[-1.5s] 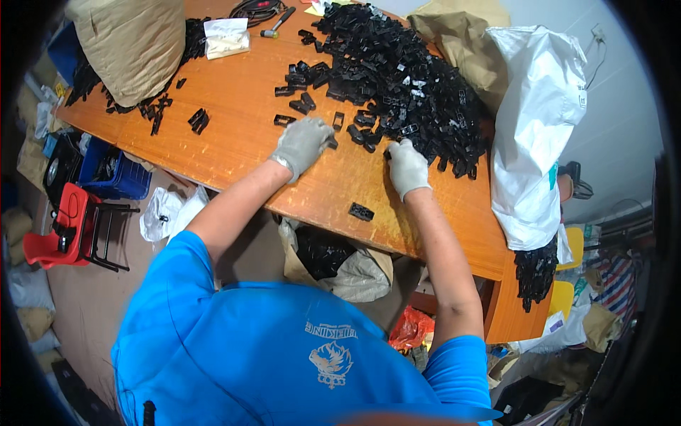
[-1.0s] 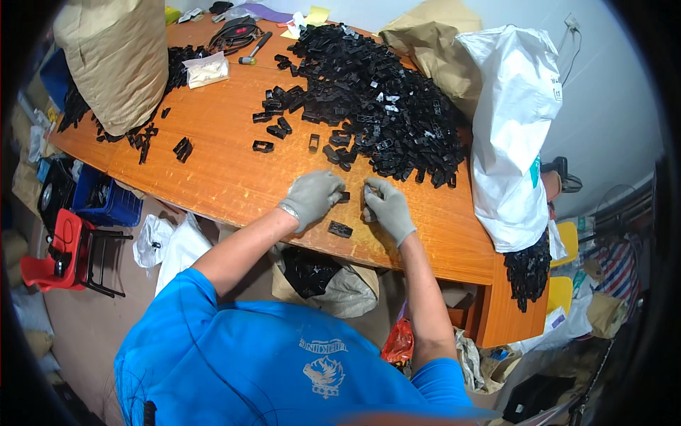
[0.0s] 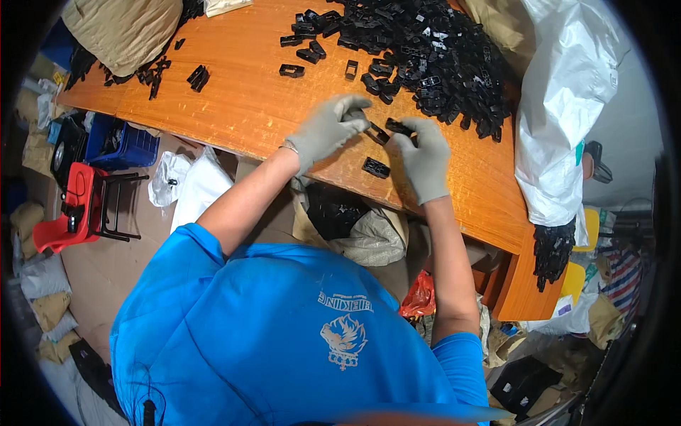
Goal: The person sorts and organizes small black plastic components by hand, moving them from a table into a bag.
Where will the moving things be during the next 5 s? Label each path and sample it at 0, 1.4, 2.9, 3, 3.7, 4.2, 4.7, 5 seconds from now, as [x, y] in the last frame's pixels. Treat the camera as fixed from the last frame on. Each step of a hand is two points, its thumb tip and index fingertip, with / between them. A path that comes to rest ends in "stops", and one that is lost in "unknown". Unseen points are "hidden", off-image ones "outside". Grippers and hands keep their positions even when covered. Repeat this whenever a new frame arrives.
black plastic buckle frame: [377, 133] [370, 155] stops
black plastic buckle insert: [399, 127] [370, 155] stops
black plastic buckle frame: [351, 69] hidden [380, 127] [376, 126] [377, 128] [376, 147] stops
black plastic buckle insert: hidden [432, 105] [402, 127] [388, 124] [377, 128] [376, 147] stops
black plastic buckle frame: hidden hidden [369, 85] [369, 85] [369, 85] [365, 87] [387, 120] [389, 128]
black plastic buckle insert: hidden hidden hidden hidden hidden [426, 116] [424, 130] [407, 124]
left hand: [365, 129]/[367, 111] [368, 91]/[371, 81] [369, 130]/[370, 115] [369, 129]/[370, 115] [376, 124]/[368, 122] [358, 90]/[364, 83] [376, 119]/[376, 115] [387, 118]/[390, 110]
right hand: [393, 139]/[400, 126] [430, 112]/[432, 103] [400, 134]/[405, 128] [390, 131]/[395, 125] [381, 134]/[384, 131] [428, 123]/[430, 117] [414, 135]/[422, 130] [409, 130]/[411, 119]

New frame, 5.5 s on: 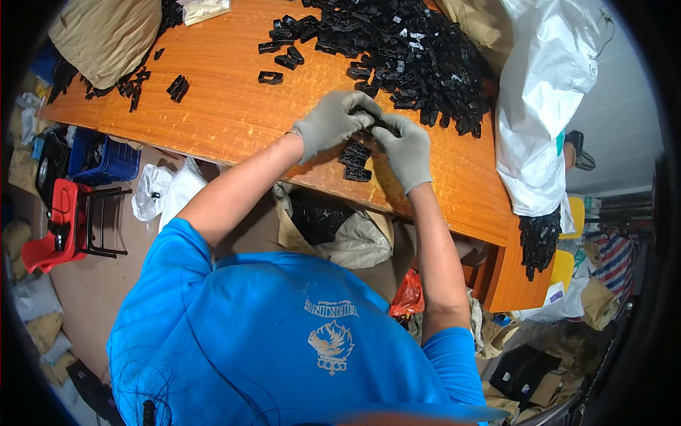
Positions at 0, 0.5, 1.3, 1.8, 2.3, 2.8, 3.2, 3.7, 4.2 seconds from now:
black plastic buckle frame: [364, 120] [361, 120] [362, 137] stops
black plastic buckle insert: [378, 124] [370, 121] [362, 137] stops
black plastic buckle frame: hidden hidden [369, 86] [349, 73] [365, 111] [360, 109] [365, 112] [362, 127] [375, 142]
black plastic buckle insert: hidden hidden hidden [400, 105] [384, 116] [378, 111] [366, 115] [362, 129] [375, 142]
left hand: [372, 121]/[376, 113] [355, 128]/[358, 115] [364, 94]/[369, 83] [357, 92]/[356, 78] [358, 120]/[360, 104] [355, 119]/[353, 107] [359, 115]/[355, 108] [360, 119]/[357, 117] [367, 118]/[370, 115]
right hand: [375, 130]/[380, 124] [369, 133]/[373, 127] [387, 122]/[389, 117] [403, 111]/[407, 105] [400, 117]/[403, 110] [379, 118]/[383, 108] [370, 124]/[370, 114] [394, 119]/[394, 113] [404, 108]/[413, 102]

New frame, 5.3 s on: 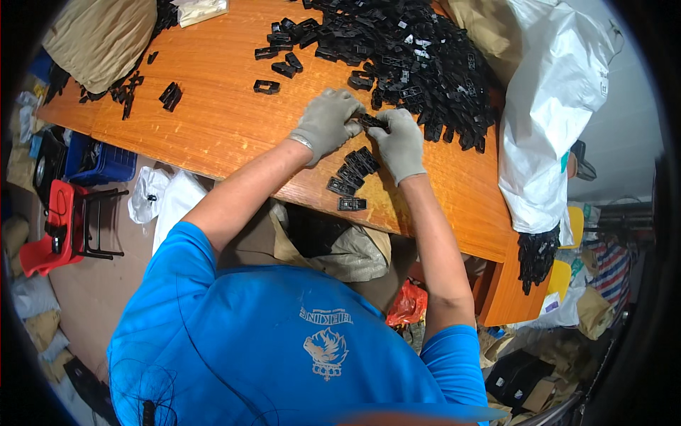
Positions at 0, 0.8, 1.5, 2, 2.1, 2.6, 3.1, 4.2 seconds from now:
black plastic buckle frame: [363, 119] [363, 148] [363, 148] [363, 148] [363, 148] hidden hidden hidden
black plastic buckle insert: [377, 124] [363, 148] [363, 148] [363, 148] [363, 148] hidden hidden hidden
black plastic buckle frame: hidden hidden [362, 87] [379, 133] [379, 132] [371, 145] [363, 158] [363, 158]
black plastic buckle insert: hidden hidden [378, 103] [389, 137] [390, 138] [388, 140] [384, 141] [387, 145]
left hand: [357, 127]/[360, 111] [357, 123]/[358, 116] [353, 95]/[347, 86] [367, 121]/[374, 106] [363, 120]/[377, 110] [356, 140]/[373, 136] [356, 122]/[360, 112] [350, 115]/[347, 107]
right hand: [372, 129]/[379, 119] [385, 132]/[384, 130] [375, 107]/[381, 101] [390, 144]/[394, 134] [392, 145]/[396, 136] [392, 146]/[394, 138] [391, 150]/[392, 142] [389, 153]/[393, 144]

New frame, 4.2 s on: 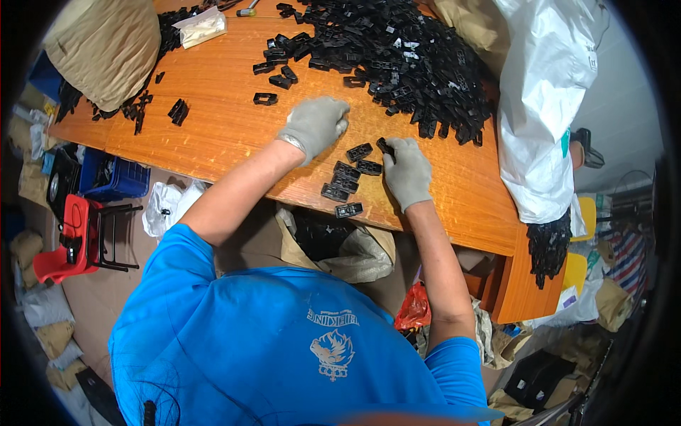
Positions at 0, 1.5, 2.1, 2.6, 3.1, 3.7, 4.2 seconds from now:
black plastic buckle insert: [385, 147] [353, 138] [355, 158] [355, 158] [355, 158] [355, 158] hidden
black plastic buckle frame: hidden [348, 136] [355, 158] [355, 158] [355, 158] [355, 158] hidden
black plastic buckle frame: [265, 99] [265, 99] [297, 110] [322, 120] [342, 131] [336, 130] [332, 127]
black plastic buckle insert: hidden hidden hidden [376, 125] [359, 123] [358, 120] [340, 126]
left hand: [345, 120]/[343, 113] [349, 138]/[356, 116] [289, 110]/[289, 97] [315, 123]/[317, 112] [333, 136]/[334, 120] [329, 136]/[330, 120] [327, 135]/[326, 120]
right hand: [387, 154]/[390, 144] [359, 145]/[358, 136] [389, 126]/[388, 120] [375, 132]/[383, 124] [373, 136]/[375, 132] [356, 125]/[362, 122] [343, 132]/[346, 124]

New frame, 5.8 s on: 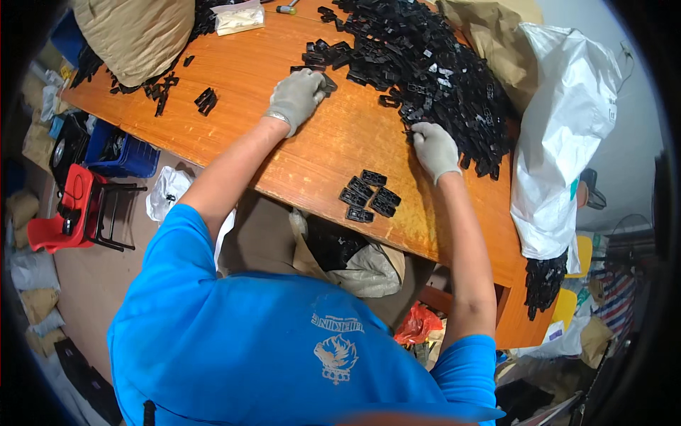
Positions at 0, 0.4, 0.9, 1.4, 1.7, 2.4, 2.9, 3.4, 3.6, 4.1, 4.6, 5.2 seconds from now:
black plastic buckle frame: hidden [358, 134] [370, 147] [368, 146] [371, 148] [370, 167] [370, 167] [370, 167] [370, 167] [370, 167] hidden hidden
black plastic buckle insert: [411, 132] [406, 149] [403, 155] [378, 148] [378, 150] [370, 167] [370, 167] [370, 167] [370, 167] [370, 167] hidden hidden
black plastic buckle frame: [328, 82] [328, 82] [328, 82] [328, 82] [328, 82] [328, 82] [355, 118] [370, 141] [365, 138] [370, 141] [372, 172] [372, 172]
black plastic buckle insert: hidden hidden hidden hidden hidden [422, 133] [408, 141] [396, 146] [375, 140] [370, 141] [372, 172] [372, 172]
black plastic buckle frame: [301, 71] [301, 71] [301, 71] [301, 71] [301, 71] [301, 71] [301, 71] [301, 71] [301, 71] [301, 71] [301, 71] [319, 89]
left hand: [322, 94]/[320, 85] [355, 129]/[350, 123] [358, 139]/[370, 132] [362, 154]/[365, 141] [366, 153]/[367, 144] [347, 109]/[351, 99] [350, 126]/[349, 117] [359, 146]/[362, 129] [359, 145]/[361, 131] [364, 142]/[360, 135] [350, 147]/[353, 141] [320, 97]/[314, 92]
right hand: [415, 133]/[414, 130] [410, 156]/[411, 150] [403, 162]/[407, 153] [377, 155]/[381, 148] [378, 159]/[381, 151] [425, 140]/[427, 130] [412, 146]/[417, 141] [393, 153]/[397, 145] [374, 146]/[378, 138] [374, 150]/[375, 141] [402, 141]/[401, 134] [410, 133]/[412, 126]

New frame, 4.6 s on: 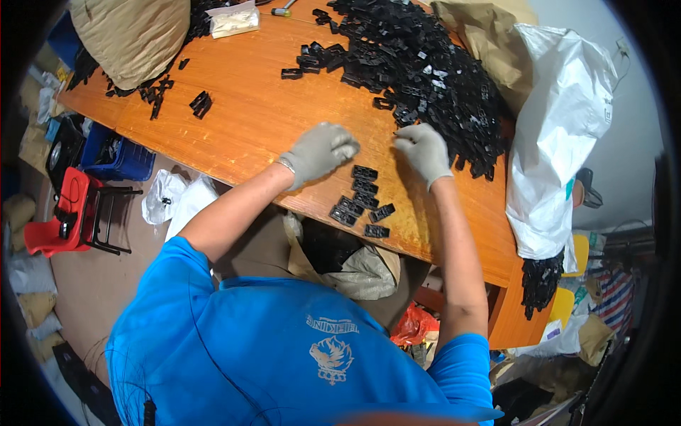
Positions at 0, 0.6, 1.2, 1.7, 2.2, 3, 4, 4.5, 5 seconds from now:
black plastic buckle frame: [292, 73] [313, 94] [371, 148] [370, 149] [367, 147] [364, 176] stops
black plastic buckle insert: hidden [404, 135] [391, 160] [393, 152] [374, 148] [364, 176] stops
black plastic buckle insert: hidden hidden hidden hidden [420, 155] [421, 162] [400, 161] [376, 143] [371, 141]
left hand: [345, 151]/[347, 145] [314, 101]/[309, 96] [362, 152]/[367, 136] [360, 152]/[362, 137] [360, 154]/[362, 139] [375, 130]/[377, 123] [363, 146]/[370, 135] stops
right hand: [396, 144]/[395, 137] [404, 136]/[406, 129] [402, 158]/[400, 152] [390, 161]/[395, 151] [373, 153]/[375, 148] [422, 164]/[419, 156] [394, 168]/[399, 159] [378, 149]/[376, 140] [376, 150]/[372, 142]

